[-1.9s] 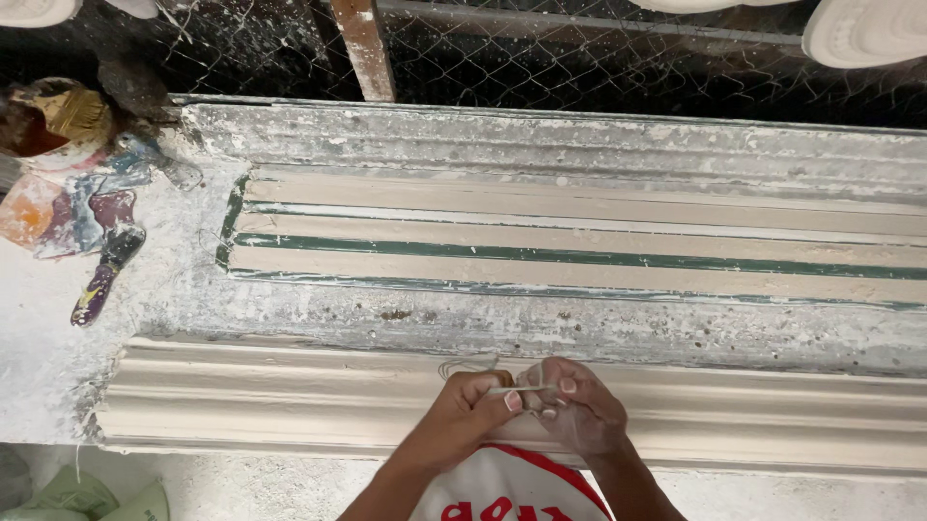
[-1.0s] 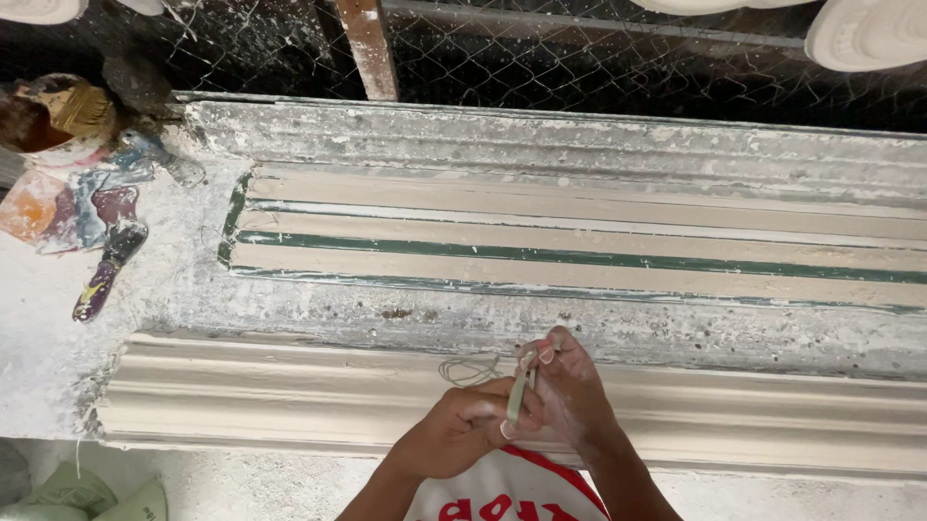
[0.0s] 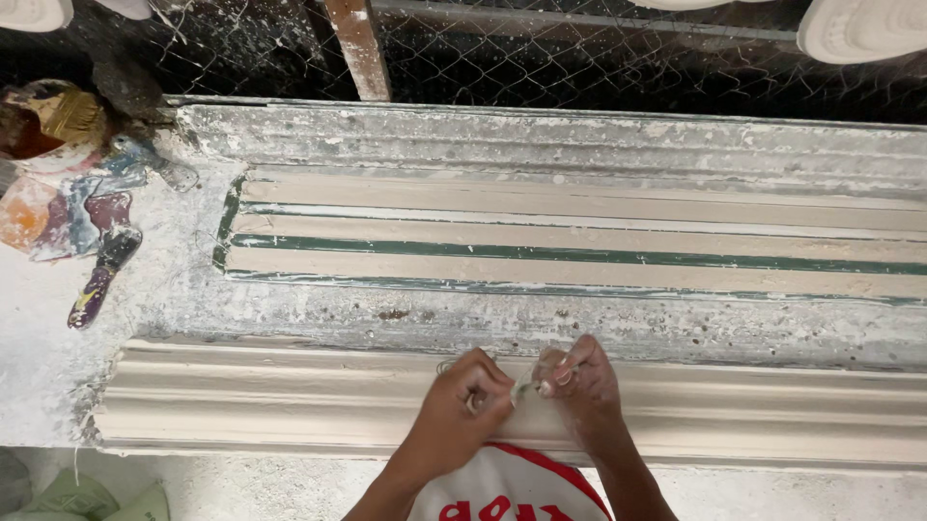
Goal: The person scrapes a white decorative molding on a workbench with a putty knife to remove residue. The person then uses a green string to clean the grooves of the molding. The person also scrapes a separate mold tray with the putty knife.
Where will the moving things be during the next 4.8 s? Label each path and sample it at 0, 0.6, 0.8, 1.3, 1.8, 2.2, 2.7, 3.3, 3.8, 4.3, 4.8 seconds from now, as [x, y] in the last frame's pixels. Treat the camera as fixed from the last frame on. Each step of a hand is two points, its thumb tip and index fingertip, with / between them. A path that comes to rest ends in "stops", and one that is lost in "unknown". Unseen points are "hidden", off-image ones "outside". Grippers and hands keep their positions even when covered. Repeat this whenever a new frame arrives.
green string: [527, 386] [521, 384] [519, 392] [480, 375] [507, 387] [496, 375] [455, 378] [476, 373] [462, 379] [475, 364] [475, 367]
left hand: [511, 398]/[500, 399] [482, 409]/[507, 420] [514, 442]/[506, 443] [463, 336]/[456, 322] [496, 423]/[492, 424] [490, 376]/[476, 378] [441, 338]/[436, 324] [461, 401]/[456, 409] [433, 352]/[428, 345] [454, 373]/[447, 364] [448, 370]/[450, 356]
right hand: [552, 372]/[561, 375] [550, 360]/[556, 364] [536, 367]/[544, 367] [516, 393]/[527, 394] [533, 378]/[536, 371] [519, 388]/[527, 384] [495, 421]/[505, 418] [505, 376]/[513, 378] [486, 407]/[495, 402] [495, 376]/[497, 371] [487, 371]/[492, 368]

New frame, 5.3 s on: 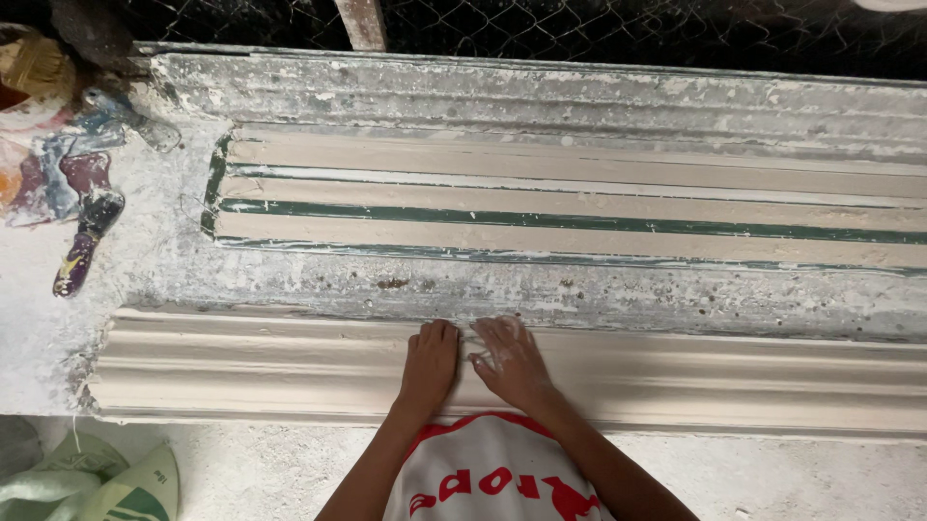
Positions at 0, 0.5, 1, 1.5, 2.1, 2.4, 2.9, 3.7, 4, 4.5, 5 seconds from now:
green string: [475, 339] [482, 344] [450, 363] [482, 350] [806, 235] outside outside hidden hidden hidden hidden
putty knife with purple handle: [88, 242] [88, 242] [88, 242] [88, 242] [88, 242] [88, 242] [88, 242] [88, 242] [88, 242] [88, 242] [86, 220]
left hand: [456, 344]/[454, 333] [460, 330]/[464, 319] [441, 337]/[449, 325] [462, 328]/[473, 323] [667, 237]/[650, 217] [630, 263]/[613, 250] [596, 283]/[585, 270] [396, 392]/[389, 374] [246, 470]/[240, 454] [152, 378]/[143, 362] [103, 246]/[69, 224]
right hand: [474, 357]/[477, 323] [482, 351]/[486, 352] [463, 381]/[455, 384] [494, 366]/[489, 374] [844, 267]/[804, 265] outside outside [484, 328]/[473, 319] [389, 353]/[383, 352] [334, 303]/[338, 295] [314, 267]/[321, 262]

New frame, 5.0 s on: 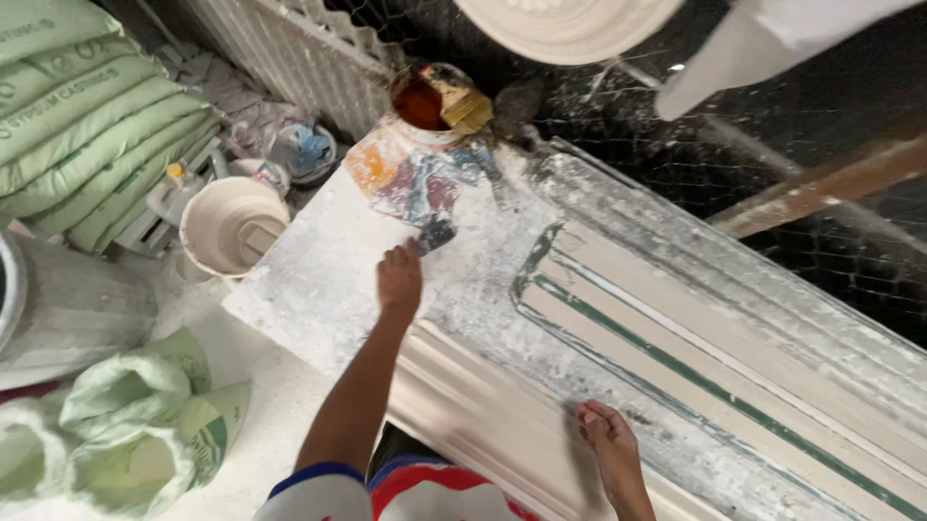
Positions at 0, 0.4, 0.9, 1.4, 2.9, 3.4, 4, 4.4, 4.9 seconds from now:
putty knife with purple handle: [426, 240] [339, 245] [347, 279] [365, 265] [554, 273] [523, 268] [488, 262] [551, 341] [506, 272]
long green mold tray filled with plaster: [724, 379] [724, 379] [724, 379] [724, 379] [775, 486] [747, 485] [688, 441] [663, 447] [663, 447]
left hand: [416, 263]/[408, 232] [346, 262]/[341, 252] [346, 293]/[353, 286] [366, 306]/[359, 276] [568, 297]/[537, 293] unknown
right hand: [591, 413]/[587, 403] [532, 383]/[525, 378] [510, 368]/[503, 362] [520, 401]/[514, 395] outside outside outside [656, 448]/[673, 442] [638, 442]/[660, 430]

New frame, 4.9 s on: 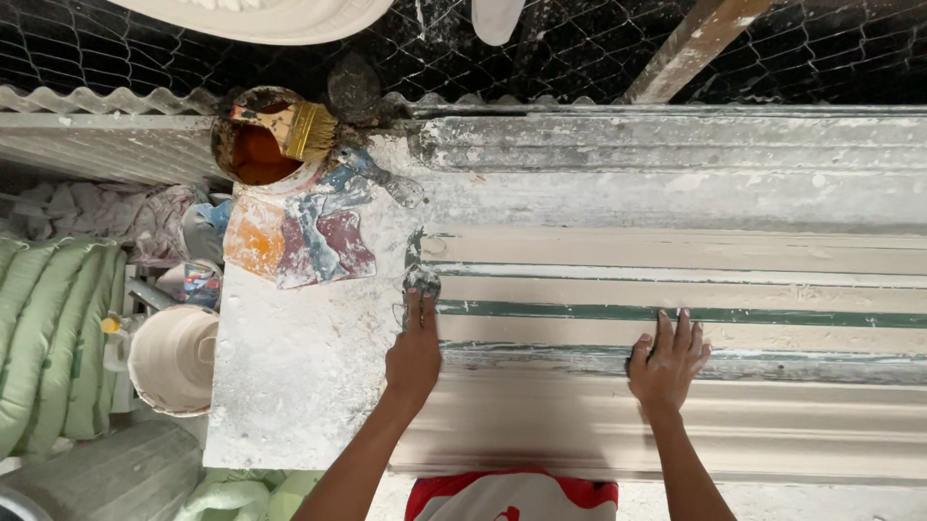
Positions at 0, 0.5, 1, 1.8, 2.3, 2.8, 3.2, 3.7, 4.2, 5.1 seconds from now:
putty knife with purple handle: [422, 287] [427, 275] [416, 289] [456, 270] [499, 277] [523, 275] [529, 274] [568, 274] [658, 259] [784, 267]
left hand: [422, 340]/[424, 293] [419, 322]/[426, 278] [395, 326]/[422, 289] [417, 282]/[475, 276] [465, 289]/[500, 291] [506, 287]/[533, 283] [495, 280]/[530, 285] [544, 280]/[567, 288] [635, 264]/[661, 270] [765, 278]/[776, 286]
right hand: [647, 338]/[662, 313] [648, 338]/[663, 314] [644, 338]/[660, 312] [641, 343]/[658, 317] [642, 343]/[660, 317] [642, 343]/[659, 316] [644, 337]/[663, 310] [644, 337]/[665, 311] [773, 347]/[789, 321] [886, 336]/[910, 311]

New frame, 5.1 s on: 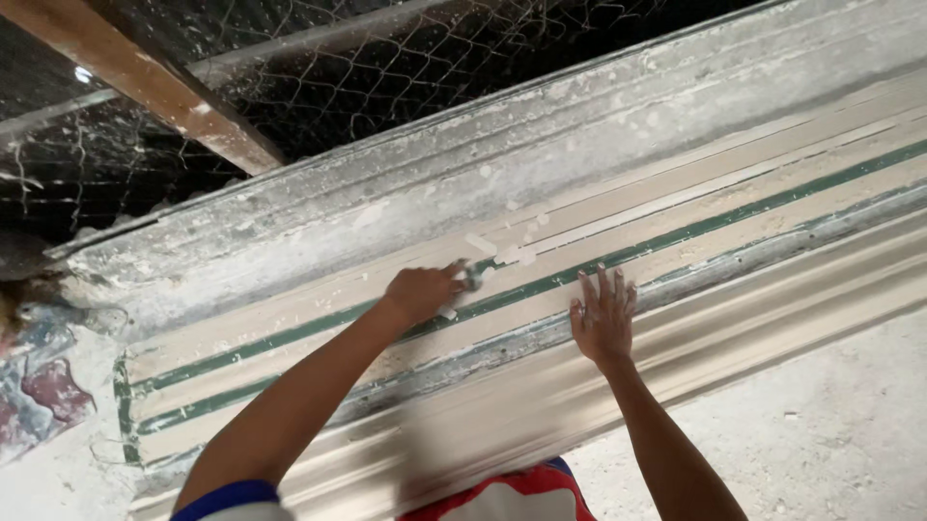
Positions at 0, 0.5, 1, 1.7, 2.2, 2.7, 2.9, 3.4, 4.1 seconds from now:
putty knife with purple handle: [466, 276] [497, 269] [562, 248] [596, 233] [656, 218] [669, 216] [712, 203] [762, 191] [831, 169]
left hand: [450, 294]/[470, 294] [478, 287]/[497, 284] [550, 263]/[565, 262] [569, 248]/[600, 244] [634, 246]/[654, 225] [654, 234]/[673, 210] [689, 220]/[720, 211] [738, 207]/[766, 200] [804, 184]/[823, 164]
right hand: [576, 302]/[585, 272] [576, 302]/[585, 271] [584, 311]/[588, 283] [719, 254]/[723, 226] [736, 249]/[744, 218] [817, 214]/[820, 182] [827, 210]/[830, 178] [843, 217]/[857, 183] [830, 230]/[830, 196]

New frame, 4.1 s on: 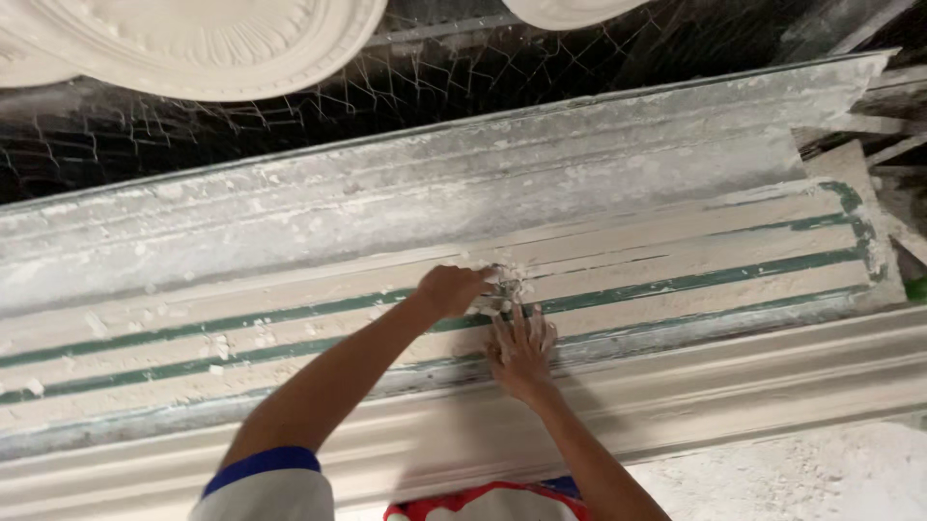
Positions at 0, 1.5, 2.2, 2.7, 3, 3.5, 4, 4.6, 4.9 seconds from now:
putty knife with purple handle: [497, 285] [458, 290] [558, 279] [583, 267] [502, 284] [526, 278] [564, 270] [563, 274] [618, 259]
left hand: [459, 297]/[494, 278] [431, 305]/[467, 300] [527, 295]/[553, 288] [560, 286]/[576, 281] [480, 294]/[512, 274] [497, 289]/[542, 279] [535, 282]/[582, 270] [543, 290]/[575, 280] [591, 274]/[624, 270]
right hand: [487, 348]/[494, 312] [622, 300]/[656, 266] [612, 308]/[647, 274] [589, 313]/[625, 279] [579, 311]/[611, 277] [710, 289]/[707, 283] [772, 271]/[776, 260] [745, 284]/[756, 258] [750, 286]/[758, 259]

